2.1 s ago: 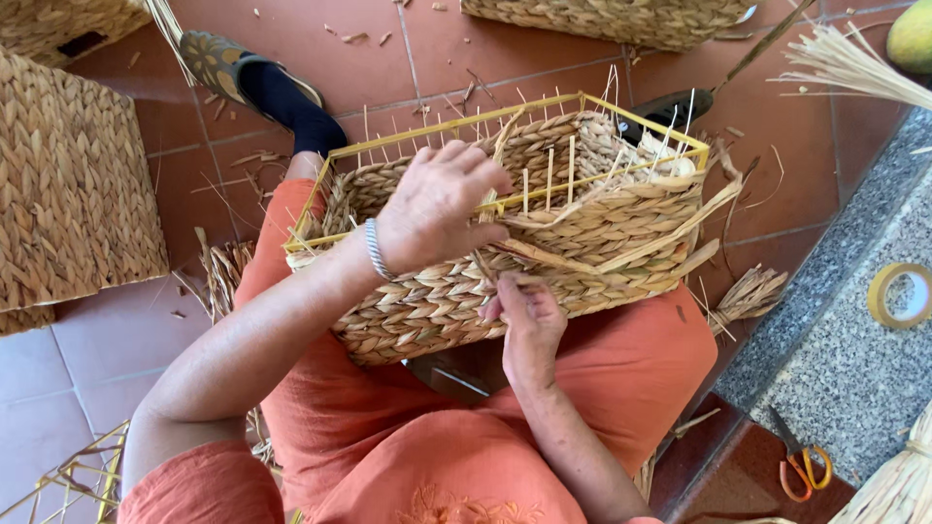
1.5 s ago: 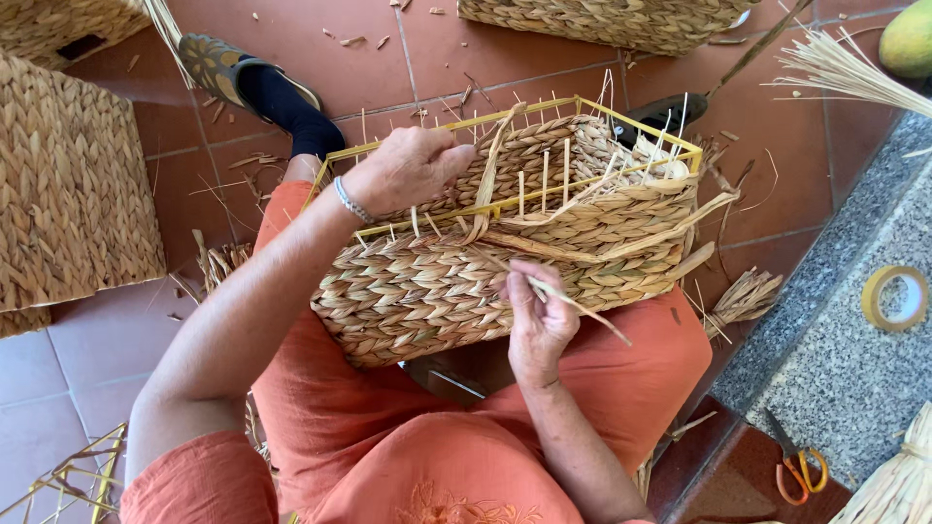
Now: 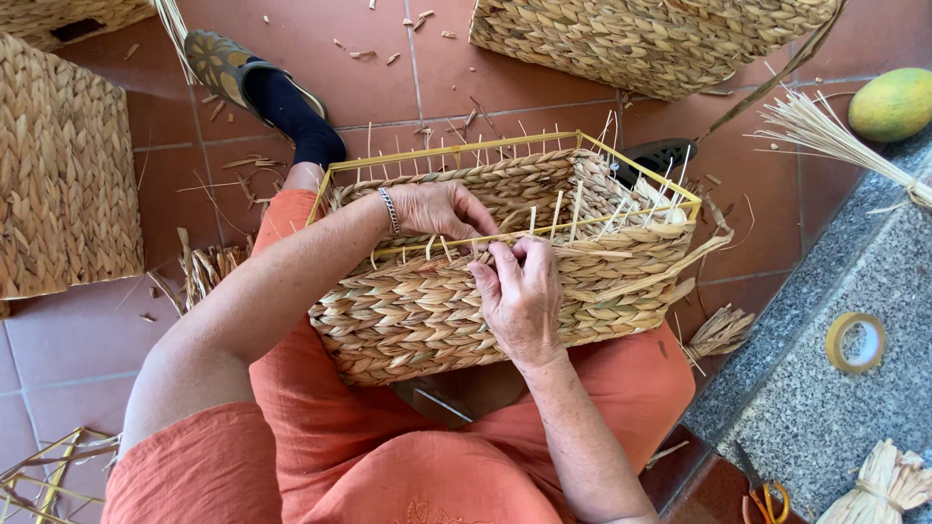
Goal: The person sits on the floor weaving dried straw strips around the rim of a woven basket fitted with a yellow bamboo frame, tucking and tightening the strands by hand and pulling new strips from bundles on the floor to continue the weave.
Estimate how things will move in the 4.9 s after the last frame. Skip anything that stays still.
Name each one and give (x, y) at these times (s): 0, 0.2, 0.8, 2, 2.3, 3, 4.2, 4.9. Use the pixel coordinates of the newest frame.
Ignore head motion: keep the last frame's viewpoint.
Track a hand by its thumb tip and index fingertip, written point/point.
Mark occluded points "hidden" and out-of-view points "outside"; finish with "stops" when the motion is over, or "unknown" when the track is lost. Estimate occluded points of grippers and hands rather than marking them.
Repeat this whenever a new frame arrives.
woven basket with yellow frame: (502, 262) (501, 259) (501, 262) (499, 269) (495, 268) (491, 270) (492, 260) (474, 263)
bunch of straw weaving strands: (546, 255) (526, 257) (515, 250) (523, 272) (519, 266) (530, 268) (533, 261) (583, 243)
left hand: (483, 246)/(501, 243) (489, 228)/(491, 235) (489, 165)/(473, 198) (518, 220)/(515, 230) (515, 223)/(524, 206) (462, 233)/(476, 210) (472, 261)/(486, 239) (318, 293)/(296, 278)
right hand: (471, 264)/(493, 242) (509, 266)/(516, 249) (496, 281)/(487, 262) (546, 259)/(549, 249) (536, 247)/(535, 225) (537, 211)/(528, 213) (553, 261)/(555, 258) (705, 225)/(701, 233)

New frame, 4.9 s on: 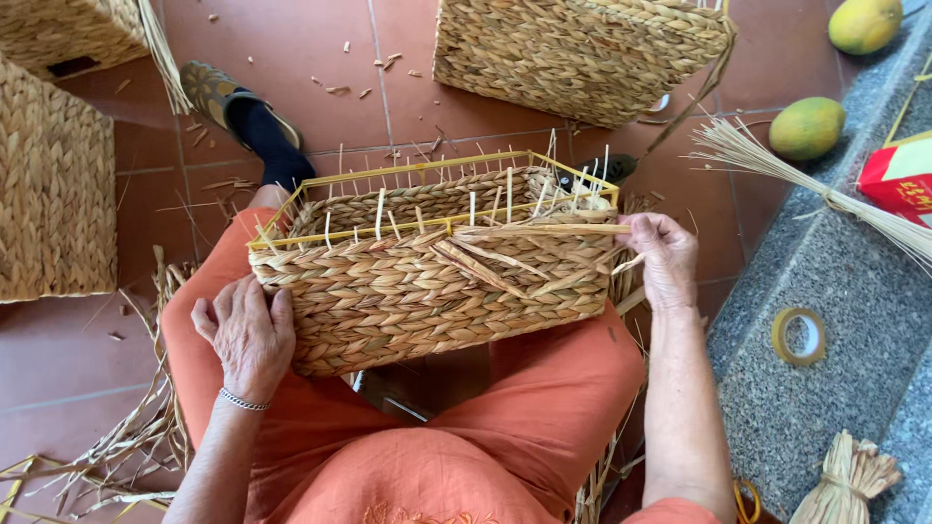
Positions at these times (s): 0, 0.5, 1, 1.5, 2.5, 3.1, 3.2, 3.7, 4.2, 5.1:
woven basket with yellow frame: (434, 266) (433, 252) (433, 227) (434, 223) (434, 223) (434, 226) stops
bunch of straw weaving strands: (532, 245) (514, 241) (520, 257) (512, 253) (507, 255) (490, 244) (487, 244) (488, 257) (534, 291) (510, 266)
left hand: (285, 293)/(264, 280) (281, 254)/(264, 240) (283, 204)/(255, 180) (461, 215)/(461, 207) (444, 255)/(478, 222) (469, 248)/(467, 222) (454, 256)/(458, 248) (456, 236)/(460, 229) (465, 231)/(468, 212) (462, 254)/(489, 234)
right hand: (632, 221)/(632, 230) (597, 262)/(614, 247) (655, 284)/(666, 281) (468, 284)/(479, 256) (478, 249)/(491, 248) (491, 240)/(502, 235) (481, 244)/(502, 239) (486, 261)/(504, 270) (587, 326)/(606, 346) (517, 279)/(530, 276)

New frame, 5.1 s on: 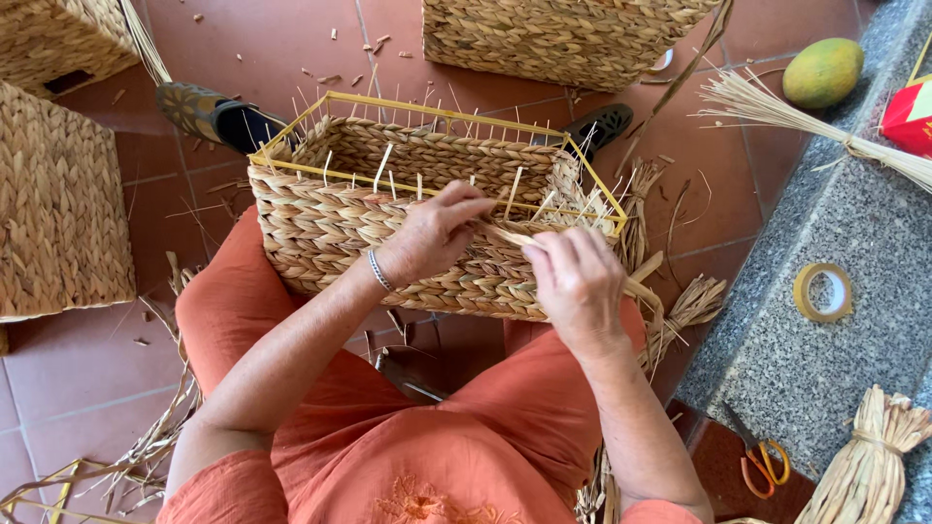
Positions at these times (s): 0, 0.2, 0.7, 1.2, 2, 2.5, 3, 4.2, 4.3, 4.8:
bunch of straw weaving strands: (517, 237) (509, 229) (505, 234) (518, 238) (521, 238) (514, 229) (528, 240) (559, 226) (558, 221) (549, 234)
left hand: (467, 229)/(493, 206) (483, 249)/(494, 222) (467, 248)/(477, 238) (485, 209)/(488, 176) (495, 255)/(514, 231) (481, 249)/(496, 236) (502, 210)/(507, 174) (536, 235)/(538, 213) (523, 237)/(531, 218) (523, 211)/(525, 190)
right hand: (525, 249)/(538, 246) (522, 229)/(534, 230) (506, 216)/(540, 221) (534, 241)/(552, 242) (518, 236)/(519, 238) (519, 228)/(533, 228) (543, 245)/(553, 245) (580, 218)/(592, 220) (569, 225)/(583, 220) (567, 232)/(589, 235)

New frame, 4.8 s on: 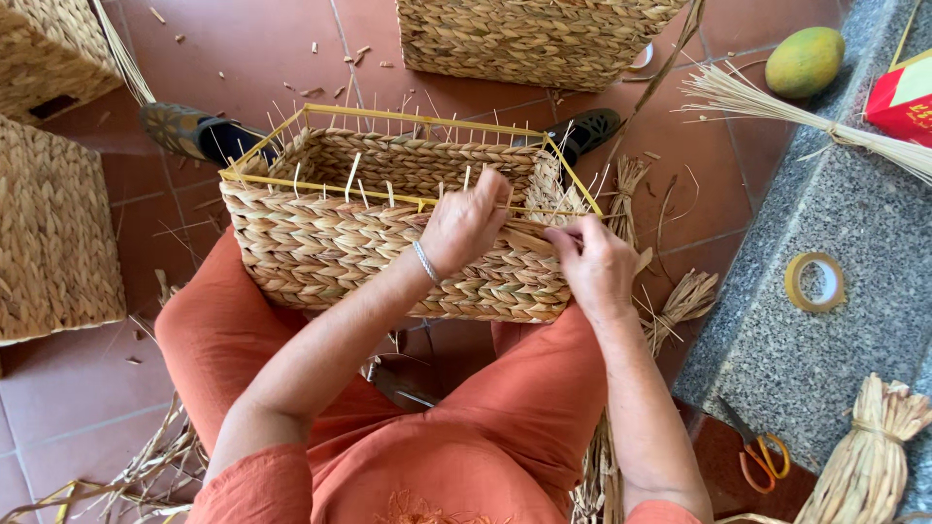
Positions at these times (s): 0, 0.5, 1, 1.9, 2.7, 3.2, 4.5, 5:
woven basket with yellow frame: (408, 217) (413, 213) (448, 196) (452, 188) (405, 211) (398, 216) stops
bunch of straw weaving strands: (530, 233) (571, 235) (616, 193) (582, 192) (551, 229) (514, 229) (538, 231) (537, 224)
long dried straw strip: hidden hidden (169, 352) (159, 287) (770, 347) (644, 244) (639, 234) (624, 239)
left hand: (501, 211)/(502, 190) (142, 218)/(136, 212) (169, 331)/(170, 328) (162, 308)/(165, 300) (493, 230)/(500, 197) (481, 247)/(493, 237) (509, 233)/(531, 207) (524, 232)/(527, 216)
right hand: (547, 230)/(569, 232) (625, 236)/(649, 225) (623, 173)/(648, 157) (617, 167)/(634, 156) (843, 275)/(852, 251) (521, 227)/(537, 226) (558, 250)/(572, 239) (556, 224)/(575, 216)

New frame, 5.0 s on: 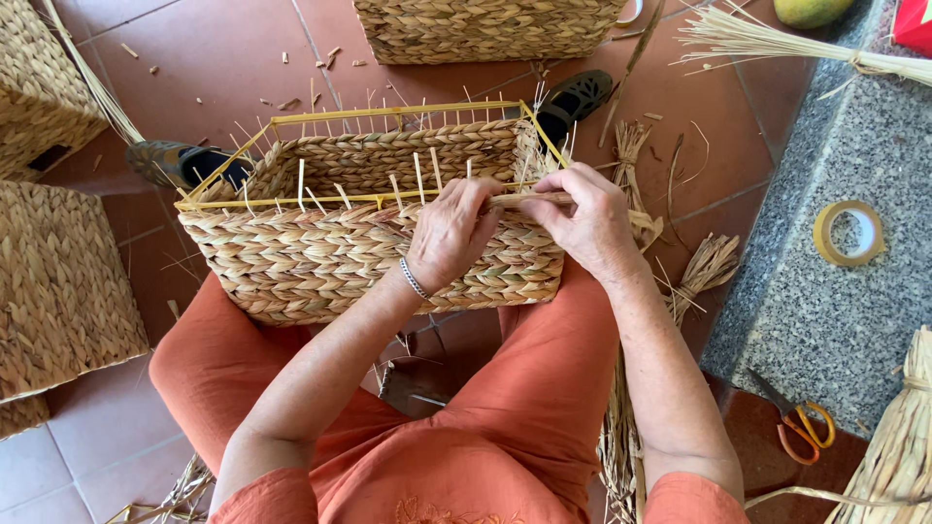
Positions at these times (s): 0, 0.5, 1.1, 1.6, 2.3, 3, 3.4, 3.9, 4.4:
bunch of straw weaving strands: (517, 202) (514, 220) (532, 221) (528, 218) (527, 218) (569, 222) (549, 220) (556, 207) (543, 220)
long dried straw strip: (597, 207) (598, 230) hidden hidden hidden hidden hidden hidden hidden
left hand: (494, 213)/(494, 197) (481, 213)/(485, 207) (499, 198)/(512, 175) (504, 234)/(527, 202) (502, 222)/(505, 215) (513, 198)/(525, 175) (523, 205)/(545, 187) (543, 219)/(550, 182) (522, 212)/(529, 208)
right hand: (524, 201)/(542, 190) (519, 210)/(546, 210) (541, 241)/(562, 224) (537, 219)/(547, 219) (534, 201)/(563, 203) (636, 222)/(662, 216) (566, 240)/(575, 231) (577, 196)/(590, 190) (555, 210)/(580, 208)

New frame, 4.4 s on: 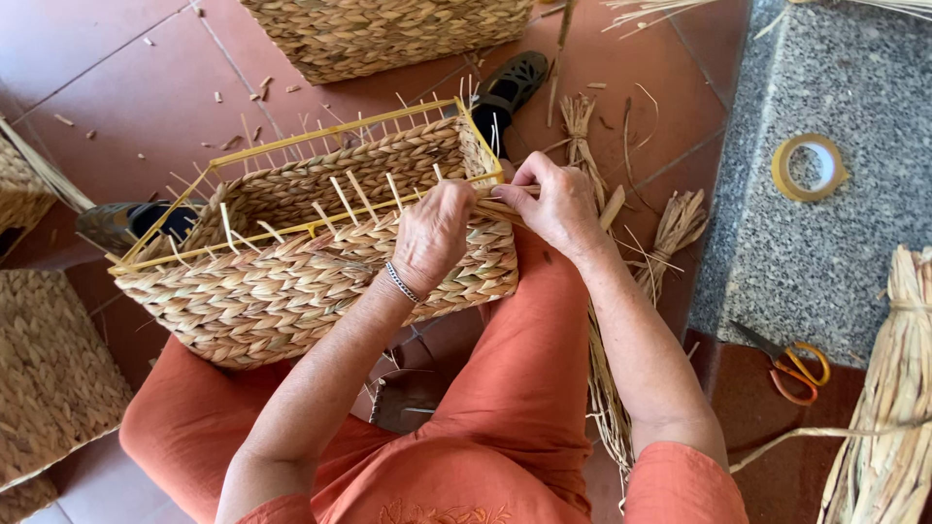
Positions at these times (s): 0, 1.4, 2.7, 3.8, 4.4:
woven basket with yellow frame: (320, 240) (382, 245) (387, 245) (344, 235) (325, 233)
bunch of straw weaving strands: (495, 204) (515, 224) (513, 220) (514, 208) (483, 200)
left hand: (462, 200)/(468, 194) (455, 218)/(452, 211) (454, 212)/(450, 212) (462, 208)/(462, 206) (458, 230)/(469, 216)
right hand: (495, 191)/(521, 184) (585, 250)/(596, 241) (579, 295)/(585, 290) (595, 214)/(603, 205) (482, 207)/(492, 195)

